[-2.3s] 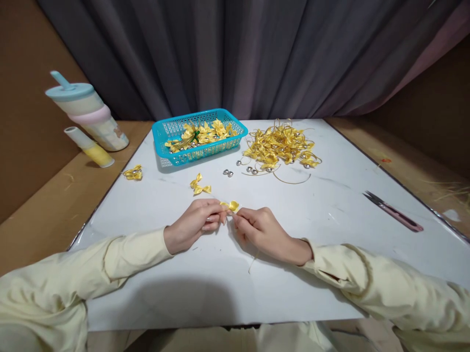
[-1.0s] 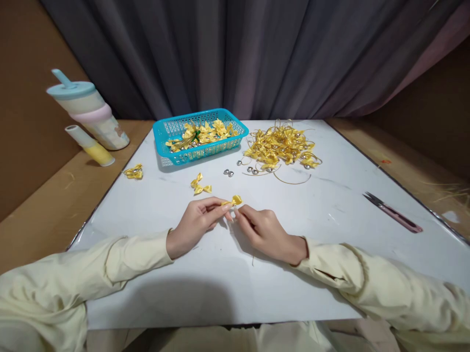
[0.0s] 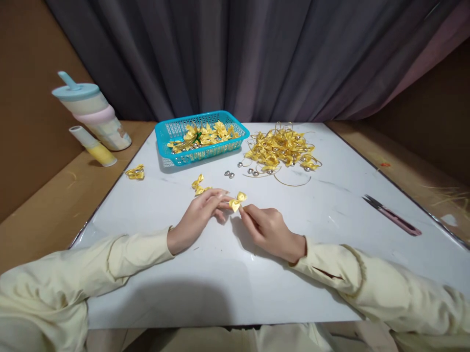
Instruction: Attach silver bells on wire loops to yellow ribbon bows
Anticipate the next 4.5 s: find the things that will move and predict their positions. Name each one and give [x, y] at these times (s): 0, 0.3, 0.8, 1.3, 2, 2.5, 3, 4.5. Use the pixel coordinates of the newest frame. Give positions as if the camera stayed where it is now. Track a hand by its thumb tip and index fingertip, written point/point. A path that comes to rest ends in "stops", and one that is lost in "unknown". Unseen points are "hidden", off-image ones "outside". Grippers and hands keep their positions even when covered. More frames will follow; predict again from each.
yellow ribbon bow: [237, 201] [238, 204] [238, 206] [235, 202] [236, 205] [236, 217] [238, 214] [240, 219]
thin gold wire: hidden hidden hidden hidden hidden [256, 238] [246, 239] [244, 192]
left hand: [227, 194]/[231, 193] [236, 207]/[238, 209] [236, 215]/[239, 216] [234, 209]/[235, 210] [235, 211]/[237, 215] [239, 221]/[240, 222] [239, 214]/[236, 222] [242, 221]/[241, 227]
right hand: [243, 213]/[244, 223] [241, 218]/[242, 227] [239, 224]/[241, 232] [237, 220]/[239, 227] [242, 216]/[252, 215] [234, 211]/[224, 201] [230, 196]/[231, 179] [247, 163]/[240, 166]

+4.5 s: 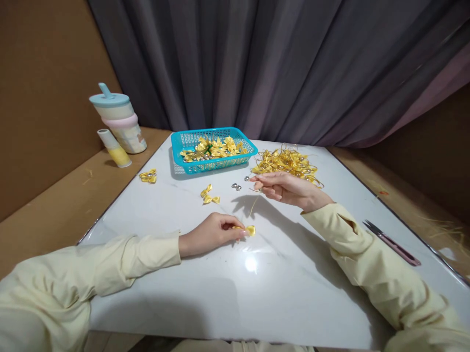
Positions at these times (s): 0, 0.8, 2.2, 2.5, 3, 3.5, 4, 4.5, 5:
yellow ribbon bow: [248, 231] [250, 227] [243, 220] [241, 211] [245, 208] [248, 212] [247, 205] [248, 202] [250, 208]
thin gold wire: [253, 205] [248, 205] hidden [250, 190] [269, 202] [288, 220] [265, 230] [257, 218] [257, 222]
small silver bell: [239, 188] [239, 188] hidden hidden [276, 198] [275, 218] [252, 226] [250, 219] [247, 225]
left hand: [251, 233]/[248, 238] [247, 228]/[242, 233] [246, 223]/[242, 228] [242, 214]/[241, 216] [246, 212]/[243, 217] [247, 214]/[245, 218] [247, 209]/[243, 212] [244, 207]/[245, 212] [246, 209]/[245, 217]
right hand: [258, 179]/[251, 180] [247, 184]/[240, 187] [236, 190]/[238, 189] [247, 168]/[255, 168] [285, 186]/[290, 189] [302, 216]/[308, 221] [276, 219]/[282, 226] [263, 216]/[265, 220] [264, 216]/[266, 214]

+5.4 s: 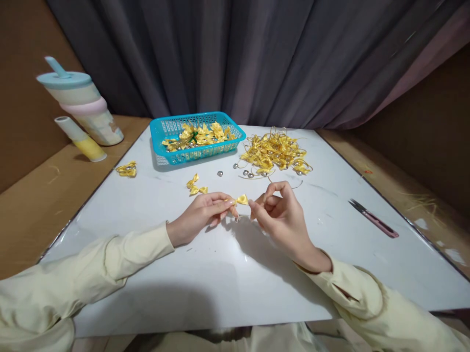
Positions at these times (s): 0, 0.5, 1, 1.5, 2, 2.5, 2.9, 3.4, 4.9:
thin gold wire: [263, 181] [266, 181] [265, 182] [264, 182] [264, 183] [258, 189] [255, 197] hidden [237, 217]
right hand: [250, 201]/[267, 200] [249, 202]/[265, 200] [251, 202]/[263, 201] [248, 203]/[263, 200] [249, 204]/[263, 201] [247, 199]/[259, 196] [246, 202]/[251, 202] [242, 206]/[240, 209] [237, 197]/[245, 197]

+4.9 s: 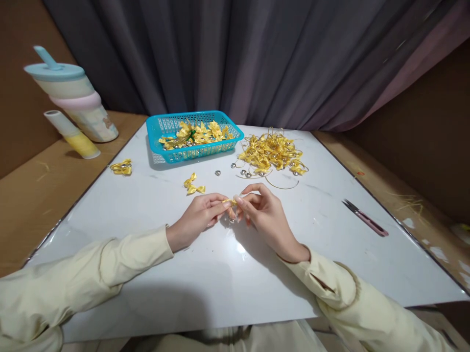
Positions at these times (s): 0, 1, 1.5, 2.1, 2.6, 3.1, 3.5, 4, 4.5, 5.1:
yellow ribbon bow: [231, 201] [240, 202] [246, 206] [243, 192] [248, 193] [235, 194] [236, 197] [237, 197] [240, 201] [243, 210]
thin gold wire: [235, 216] hidden hidden [249, 192] [255, 189] [243, 199] [233, 189] [232, 190] hidden hidden
small silver bell: [233, 220] [237, 216] [239, 214] [235, 210] [246, 199] [239, 203] [234, 206] [237, 205] [238, 208] [242, 215]
left hand: [236, 202]/[233, 212] [234, 204]/[235, 210] [240, 205]/[241, 213] [238, 193]/[239, 200] [240, 195]/[241, 204] [230, 199]/[231, 204] [231, 202]/[233, 208] [231, 202]/[233, 208] [236, 202]/[236, 210] [238, 208]/[238, 217]
right hand: [236, 197]/[244, 196] [234, 205]/[234, 207] [240, 204]/[240, 214] [257, 192]/[251, 200] [260, 186]/[256, 192] [244, 201]/[251, 191] [239, 198]/[240, 217] [244, 194]/[244, 210] [241, 204]/[241, 214] [242, 208]/[247, 221]

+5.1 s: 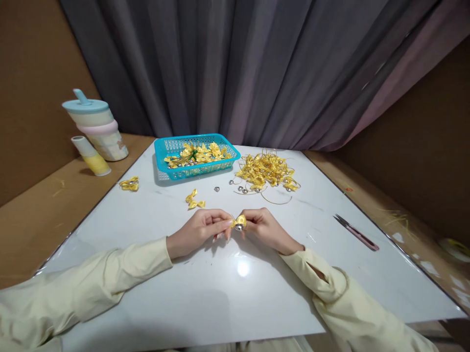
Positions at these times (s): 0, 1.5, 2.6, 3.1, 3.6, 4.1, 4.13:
yellow ribbon bow: [239, 222] [236, 238] hidden [227, 226] hidden hidden hidden
small silver bell: [239, 228] [234, 242] hidden [225, 232] hidden hidden hidden
yellow ribbon bow with gold wire: hidden hidden hidden [256, 201] [253, 220] stops
left hand: [235, 221]/[235, 230] [240, 234]/[244, 245] [225, 249]/[238, 250] [235, 282]/[241, 284] [240, 228]/[243, 230] [225, 225]/[239, 222] [226, 225]/[240, 222]
right hand: [239, 222]/[243, 234] [249, 222]/[241, 231] [276, 207]/[262, 193] [259, 205]/[254, 175] [257, 228]/[243, 198] [258, 220]/[247, 197] [258, 220]/[246, 197]

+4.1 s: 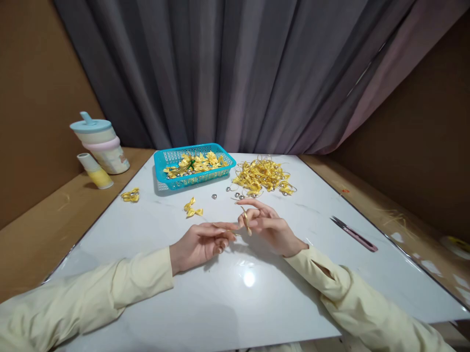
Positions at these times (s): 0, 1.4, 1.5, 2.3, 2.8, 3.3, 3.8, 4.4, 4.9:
yellow ribbon bow with gold wire: [248, 223] [234, 230] [235, 230] [231, 234] stops
left hand: [221, 231]/[235, 228] [230, 229]/[227, 235] [230, 230]/[226, 236] [233, 243]/[229, 247] [234, 249]/[226, 255] [235, 248]/[230, 258] [236, 249]/[231, 257] [234, 241]/[234, 251] [234, 241]/[234, 251]
right hand: [251, 225]/[239, 204] [243, 225]/[234, 216] [243, 225]/[235, 216] [241, 236]/[231, 229] [240, 246]/[229, 234] [241, 248]/[231, 234] [242, 246]/[229, 230] [240, 242]/[231, 226] [240, 244]/[231, 226]

